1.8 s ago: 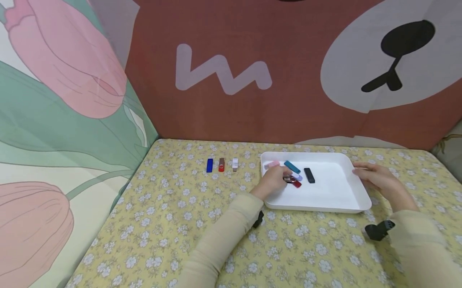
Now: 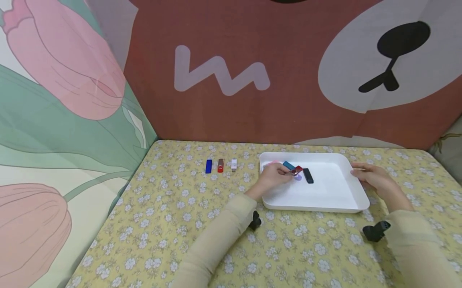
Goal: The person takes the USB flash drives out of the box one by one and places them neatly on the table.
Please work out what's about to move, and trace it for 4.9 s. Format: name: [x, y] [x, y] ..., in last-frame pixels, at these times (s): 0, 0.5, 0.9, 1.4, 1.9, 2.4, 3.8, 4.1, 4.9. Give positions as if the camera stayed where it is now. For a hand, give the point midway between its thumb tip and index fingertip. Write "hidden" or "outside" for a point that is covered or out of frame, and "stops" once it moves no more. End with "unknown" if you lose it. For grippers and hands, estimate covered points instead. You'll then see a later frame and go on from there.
dark red and metal swivel USB drive: [295, 171] [275, 157] [259, 156] [244, 154] [229, 153] [217, 152] [198, 160] stops
left hand: [294, 177] [276, 162] [261, 160] [246, 158] [232, 154] [219, 154] [200, 161] stops

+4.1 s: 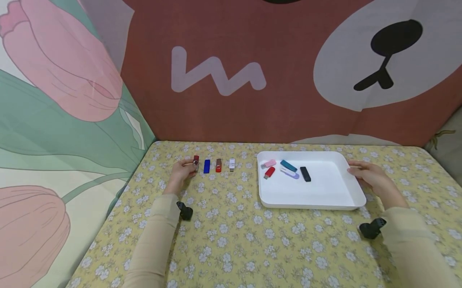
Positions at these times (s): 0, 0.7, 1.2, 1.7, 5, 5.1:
left hand: [197, 163] [196, 164] [196, 164] [195, 165] [278, 164] [277, 165]

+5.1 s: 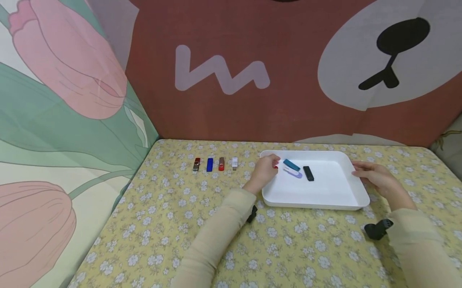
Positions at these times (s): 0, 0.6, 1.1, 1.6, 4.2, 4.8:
bright red USB drive: [275, 167] [275, 169] [277, 175] [279, 178] [255, 160] [237, 164]
left hand: [280, 164] [278, 168] [280, 172] [282, 175] [260, 159] [242, 162]

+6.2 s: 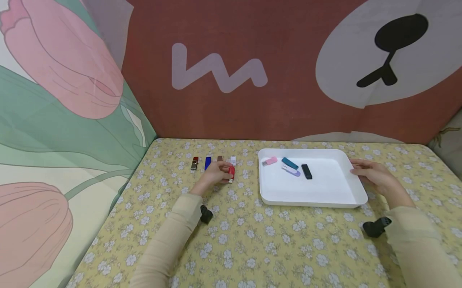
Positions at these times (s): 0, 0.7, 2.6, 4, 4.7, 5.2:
left hand: [236, 171] [237, 173] [242, 165] [286, 167] stops

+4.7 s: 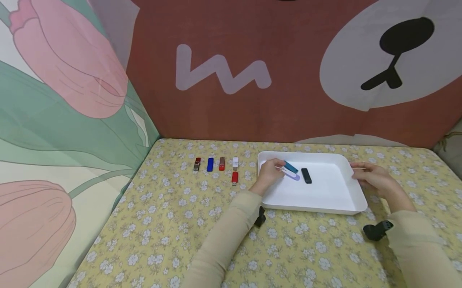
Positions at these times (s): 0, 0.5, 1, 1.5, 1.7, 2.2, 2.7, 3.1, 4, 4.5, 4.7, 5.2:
white and lavender USB drive: [291, 174] [291, 174] [293, 177] [293, 176] [293, 176] [294, 176] [294, 176] [294, 176] [293, 168] [289, 165] [286, 164] [280, 161]
left hand: [287, 170] [288, 171] [291, 174] [292, 176] [293, 177] [294, 177] [295, 179] [294, 178] [295, 173] [292, 164] [290, 162] [284, 159]

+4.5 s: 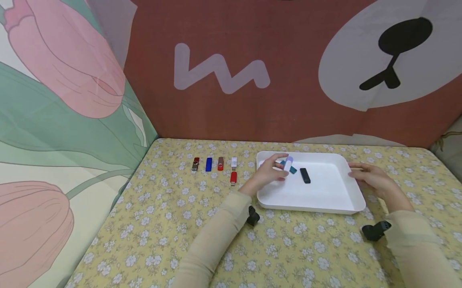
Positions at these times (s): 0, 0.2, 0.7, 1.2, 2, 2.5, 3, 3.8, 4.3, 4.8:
white and lavender USB drive: [288, 165] [284, 164] [279, 161] [270, 161] [256, 164] [246, 167] [239, 169] [227, 169] [221, 173] [219, 175]
left hand: [291, 164] [289, 162] [283, 159] [275, 156] [260, 158] [249, 162] [242, 164] [231, 164] [224, 168] [222, 170]

